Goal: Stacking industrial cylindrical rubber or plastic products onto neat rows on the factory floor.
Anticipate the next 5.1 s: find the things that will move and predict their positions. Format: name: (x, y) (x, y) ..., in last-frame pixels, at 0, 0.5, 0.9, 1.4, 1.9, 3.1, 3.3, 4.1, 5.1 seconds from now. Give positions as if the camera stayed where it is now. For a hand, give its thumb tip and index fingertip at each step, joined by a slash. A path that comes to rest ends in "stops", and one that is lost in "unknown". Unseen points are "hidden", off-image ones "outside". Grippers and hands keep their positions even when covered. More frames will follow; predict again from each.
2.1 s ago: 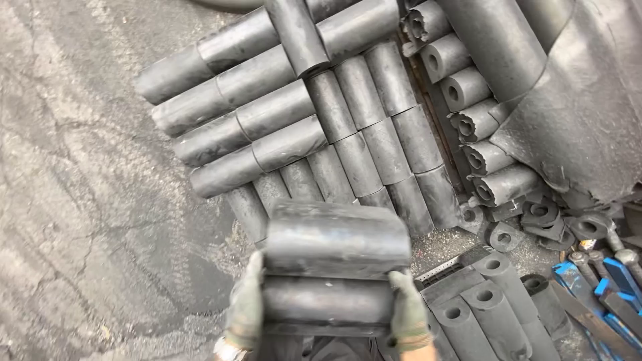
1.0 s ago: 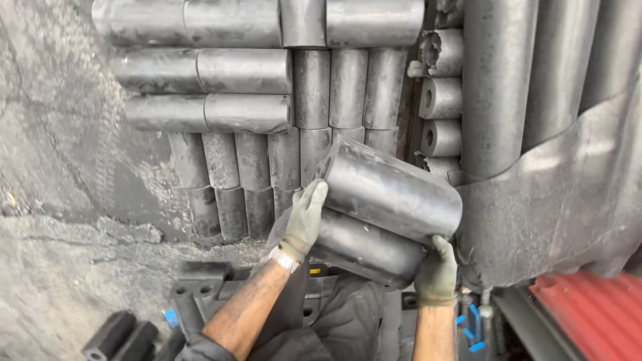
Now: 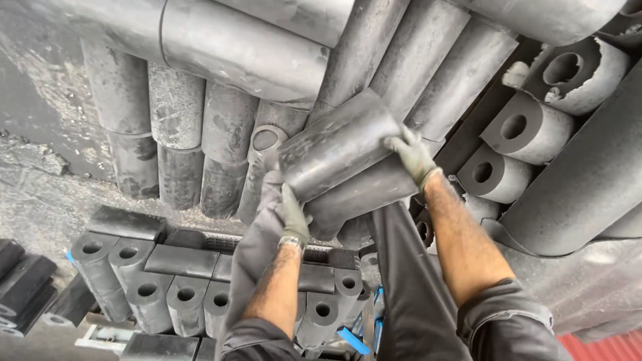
dark gray hollow rubber cylinder: (339, 143) (362, 109) (366, 56) (370, 56) stops
dark gray hollow rubber cylinder: (363, 196) (373, 182) (373, 182) (373, 182) (373, 182) (413, 154) (414, 152) (486, 60) (475, 77)
left hand: (285, 189)/(288, 193) (331, 177)/(332, 171) (349, 136)/(345, 123) (343, 124)/(339, 112) (325, 130)/(317, 128) (368, 178)/(360, 172) (363, 174)/(357, 168) (458, 118)/(446, 89) (292, 204)/(293, 192)
right hand: (386, 141)/(403, 126) (411, 73)/(417, 66) (398, 26)/outside (391, 44)/outside (408, 87)/(419, 69) (458, 156)/(453, 156) (466, 146)/(460, 145) (541, 79)/(543, 65) (351, 222)/(362, 220)

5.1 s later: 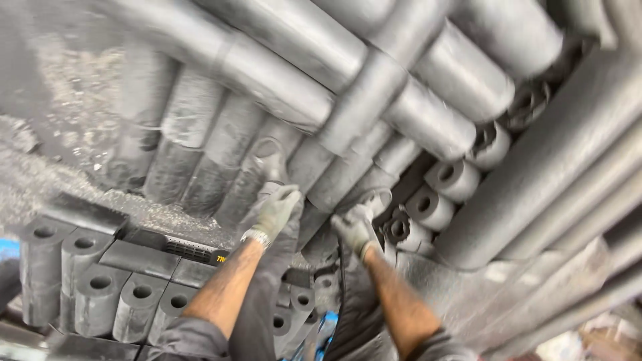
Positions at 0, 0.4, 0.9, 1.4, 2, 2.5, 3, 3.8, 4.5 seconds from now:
dark gray hollow rubber cylinder: hidden outside outside outside outside outside (97, 301) (390, 225) (400, 197)
left hand: (297, 194)/(296, 187) (184, 252)/(188, 245) (207, 322)/(212, 315) (147, 338)/(150, 340) outside outside unknown
right hand: (332, 220)/(338, 222) (287, 233)/(290, 230) unknown

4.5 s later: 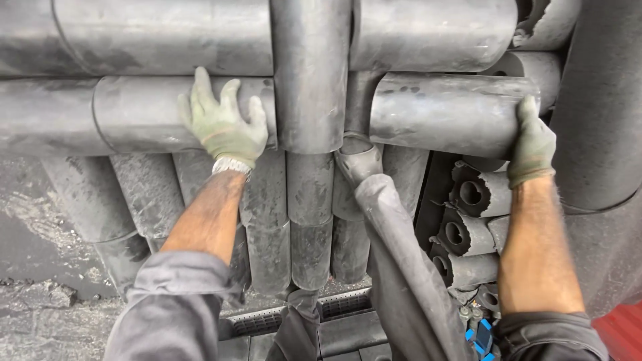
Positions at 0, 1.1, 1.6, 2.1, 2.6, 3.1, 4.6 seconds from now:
dark gray hollow rubber cylinder: (453, 113) (418, 105) stops
left hand: (252, 99)/(232, 85) (258, 100)/(241, 82) (261, 96)/(242, 77) (272, 104)/(250, 86) (255, 332)/(258, 319) outside outside
right hand: (526, 99)/(511, 107) (483, 84)/(465, 92) (420, 107)/(416, 124) (394, 156)/(375, 164) (333, 265)/(338, 256) outside outside

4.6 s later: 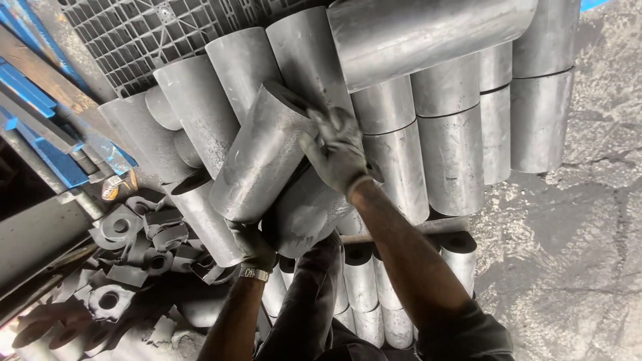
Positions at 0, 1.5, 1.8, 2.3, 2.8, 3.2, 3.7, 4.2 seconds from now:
dark gray hollow rubber cylinder: (261, 152) (427, 266) (416, 307) (352, 348) outside (310, 357) (309, 353) (310, 350)
dark gray hollow rubber cylinder: (306, 211) (388, 301) (377, 324) (334, 352) outside (304, 359) (303, 358) (303, 353)
right hand: (301, 140)/(316, 109) (441, 272)/(423, 248) (392, 341)/(381, 313) outside/(315, 340) outside outside/(284, 357) outside/(281, 354) outside/(282, 353)

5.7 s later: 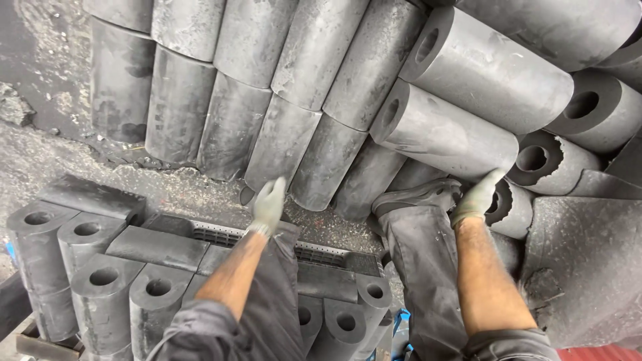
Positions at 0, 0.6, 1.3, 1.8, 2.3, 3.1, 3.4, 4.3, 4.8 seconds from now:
dark gray hollow rubber cylinder: (488, 70) (488, 70) (470, 67) (502, 79) stops
dark gray hollow rubber cylinder: hidden hidden hidden hidden hidden outside outside outside (159, 325)
left hand: (282, 177)/(285, 180) (367, 104)/(367, 97) (443, 43)/(421, 40) (419, 74)/(412, 65) (241, 244)/(245, 239) outside outside unknown
right hand: (505, 166)/(486, 164) (525, 156)/(510, 160) (549, 105)/(529, 113) (532, 119)/(532, 124) (370, 225)/(370, 230) (169, 259)/(185, 249) (175, 289)/(190, 279) (313, 276)/(330, 266) (380, 227)/(389, 221)

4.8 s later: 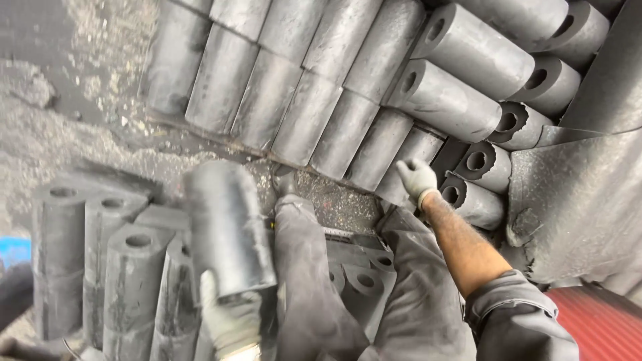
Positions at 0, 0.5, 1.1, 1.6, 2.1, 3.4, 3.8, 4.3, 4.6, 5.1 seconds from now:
dark gray hollow rubber cylinder: (229, 231) (393, 52) (406, 35) (392, 51) (390, 58) stops
dark gray hollow rubber cylinder: (311, 295) (311, 295) (311, 295) (311, 295) (311, 295) (311, 295) (311, 295) (311, 295) (313, 299) (324, 270)
dark gray hollow rubber cylinder: (348, 311) (348, 311) (348, 311) (348, 311) (348, 311) (348, 311) (348, 311) (348, 311) (349, 314) (361, 290)
left hand: (204, 275)/(222, 271) (373, 104)/(372, 104) (392, 84)/(381, 78) (390, 83)/(383, 83) (278, 212)/(276, 210) (309, 302)/(288, 311) (311, 303)/(290, 311) (319, 345)/(320, 344) (321, 344)/(321, 335) (323, 320)/(329, 304)
right hand: (396, 165)/(400, 165) (445, 81)/(459, 76) (443, 87)/(457, 74) (441, 84)/(454, 71) (392, 139)/(405, 139) (375, 225)/(379, 220) (332, 291)/(340, 275) (323, 288)/(327, 272) (323, 296)/(333, 271) (332, 267)/(336, 247)

